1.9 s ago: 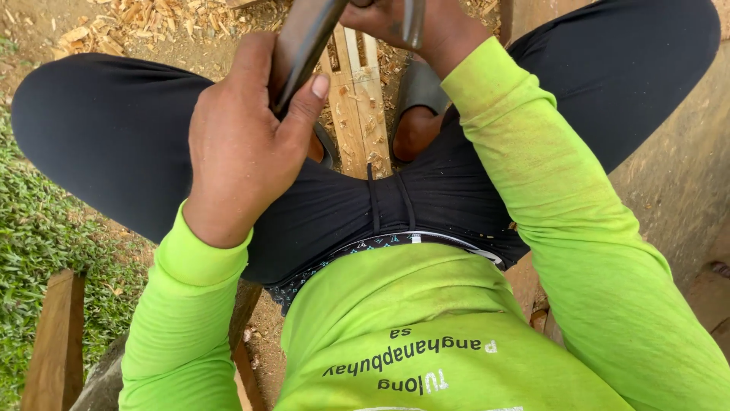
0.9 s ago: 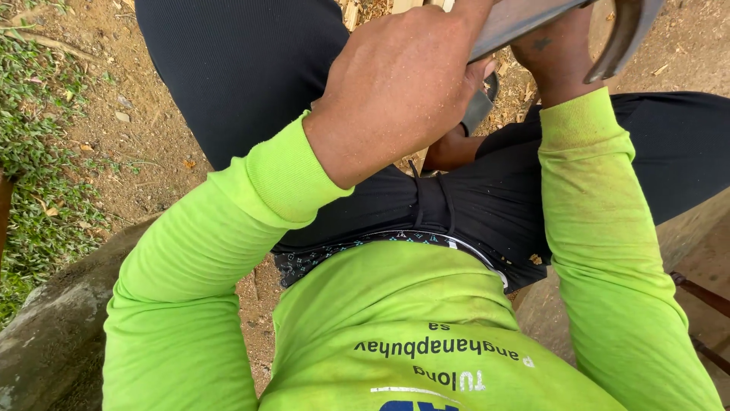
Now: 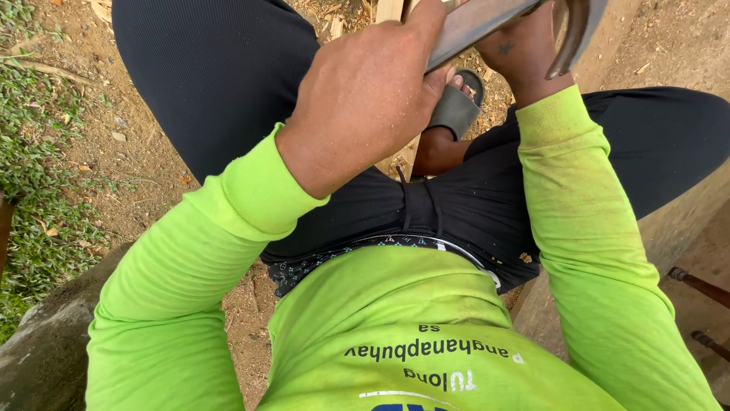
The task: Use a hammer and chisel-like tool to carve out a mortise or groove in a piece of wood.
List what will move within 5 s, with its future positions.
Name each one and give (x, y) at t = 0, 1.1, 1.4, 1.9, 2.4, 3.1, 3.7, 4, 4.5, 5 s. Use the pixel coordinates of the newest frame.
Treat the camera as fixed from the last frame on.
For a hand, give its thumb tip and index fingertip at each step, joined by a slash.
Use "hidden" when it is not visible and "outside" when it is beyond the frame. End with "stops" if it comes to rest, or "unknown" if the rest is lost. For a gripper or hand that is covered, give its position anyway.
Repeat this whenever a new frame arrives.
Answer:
claw hammer with dark wooden handle: (465, 29) (463, 33) (457, 35) (461, 33) (466, 40) (476, 41) (446, 32) (456, 33) (471, 35) (478, 33)
left hand: (447, 73)/outside (443, 78)/(425, 30) (435, 81)/(412, 46) (441, 77)/(418, 43) (441, 88)/(424, 40) (456, 85)/(450, 8) (460, 54)/(443, 16) unknown
right hand: (465, 14)/(476, 1) (460, 17)/(465, 9) (457, 20)/(461, 13) (461, 17)/(465, 12) (467, 17)/(466, 16) (471, 19)/(472, 17) unknown

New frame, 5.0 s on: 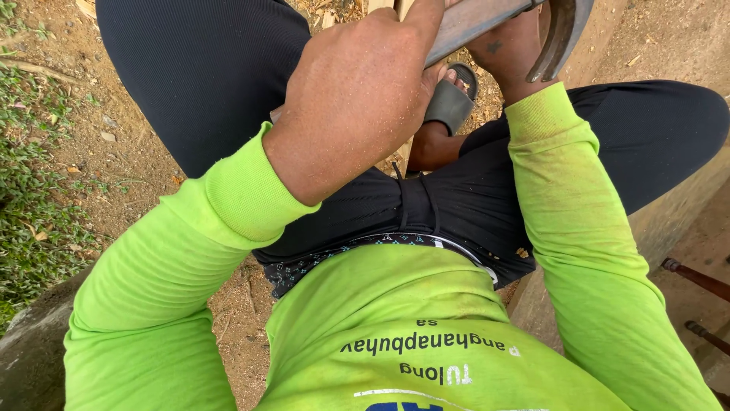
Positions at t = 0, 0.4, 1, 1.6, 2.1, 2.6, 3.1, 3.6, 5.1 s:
claw hammer with dark wooden handle: (465, 25) (463, 30) (454, 30) (452, 43) (457, 39) (465, 22) (453, 15) (456, 8) outside
wood chisel: hidden hidden hidden (451, 6) (449, 8) (480, 9) (512, 10) (498, 15) outside
left hand: (443, 73)/outside (446, 77)/outside (430, 76)/(417, 19) (426, 85)/(419, 37) (435, 80)/(422, 29) (436, 66)/outside (440, 54)/outside (453, 50)/(438, 3) (482, 9)/outside
right hand: (448, 20)/(458, 6) (449, 19)/(455, 8) (455, 9)/(456, 8) (455, 4)/(457, 12) (451, 11)/(450, 17) (450, 21)/(449, 18) (487, 11)/(486, 1) (462, 15)/(464, 14) outside

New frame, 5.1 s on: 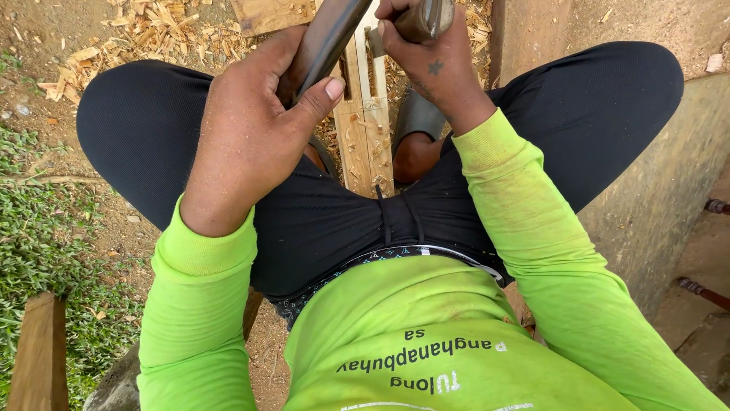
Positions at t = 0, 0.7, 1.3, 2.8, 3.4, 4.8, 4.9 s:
claw hammer with dark wooden handle: (324, 39) (313, 38) (308, 31) (293, 50) (288, 50) (278, 62) (280, 63)
wood chisel: (405, 27) (400, 48) (396, 60) (398, 22) (370, 22) hidden (382, 31)
left hand: (341, 84)/(323, 29) (330, 84)/(316, 37) (327, 79)/(312, 42) (316, 87)/(304, 51) (311, 78)/(305, 54) (304, 78)/(297, 37) (303, 87)/(294, 45)

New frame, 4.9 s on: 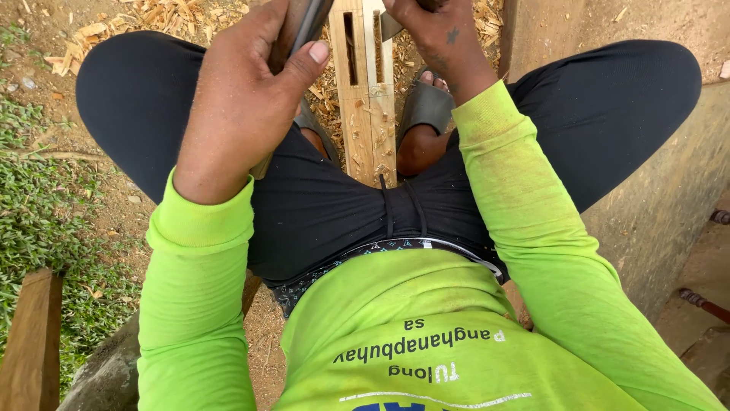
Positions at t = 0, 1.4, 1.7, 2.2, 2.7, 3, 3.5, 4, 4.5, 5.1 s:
claw hammer with dark wooden handle: (299, 27) (365, 58) (368, 58) (369, 58) (364, 57) (370, 60) (369, 53) (342, 39) (335, 44) (369, 50)
wood chisel: (399, 16) (434, 12) (428, 11) (421, 13) (413, 8) (414, 11) (405, 4) (439, 14) (413, 19) (411, 19)
left hand: (320, 53)/(313, 10) (358, 97)/(336, 43) (352, 92)/(339, 48) (355, 100)/(341, 45) (359, 99)/(332, 44) (364, 106)/(337, 33) (366, 97)/(342, 28) (354, 80)/(332, 39) (359, 72)/(340, 25) (367, 92)/(344, 31)
right hand: (391, 4)/(396, 11) (402, 2)/(416, 6) (399, 4)/(414, 11) (402, 1)/(418, 6) outside/(410, 7) outside/(406, 7) (389, 0)/(398, 12) outside (394, 16)/(391, 9) (400, 15)/(395, 9)

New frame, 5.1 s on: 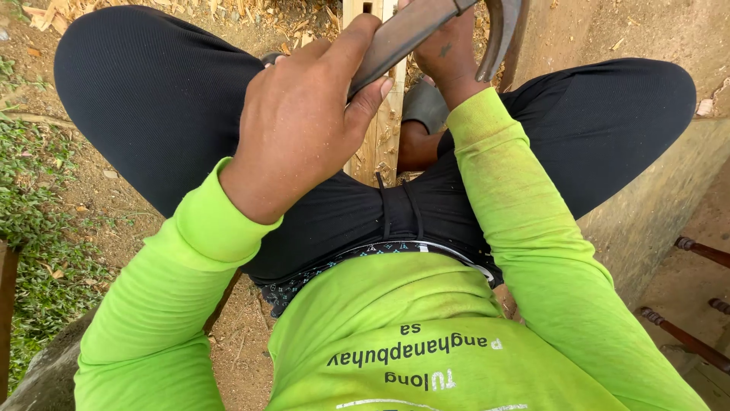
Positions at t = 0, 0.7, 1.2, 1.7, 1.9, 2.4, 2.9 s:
claw hammer with dark wooden handle: (394, 41) (368, 28) (365, 29) (365, 9) (361, 4) outside (353, 8)
wood chisel: (423, 16) (421, 15) (420, 14) (410, 6) (407, 4) (418, 34) (429, 45)
left hand: (386, 84)/(370, 18) (382, 55)/outside (384, 58)/(369, 12) (371, 49)/outside (369, 49)/outside (374, 47)/outside (363, 44)/(360, 13)
right hand: (409, 11)/(405, 4) outside/(417, 4) (391, 23)/(394, 0) unknown

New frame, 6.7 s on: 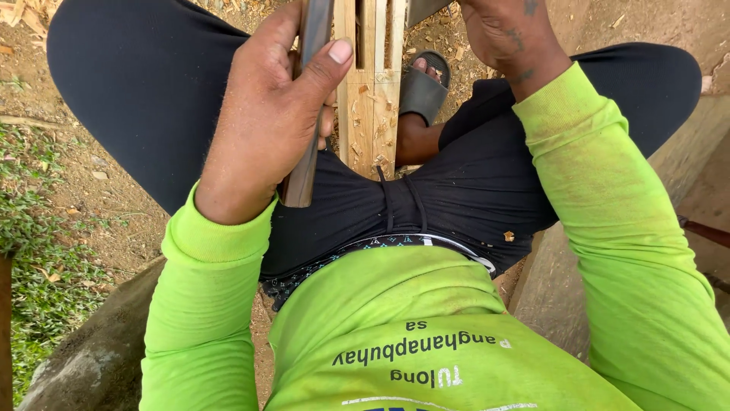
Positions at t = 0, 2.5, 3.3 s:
claw hammer with dark wooden handle: (315, 46) (330, 42) (313, 22)
left hand: (348, 43)/(345, 9) (355, 49)/(356, 40) (347, 39)/(341, 16)

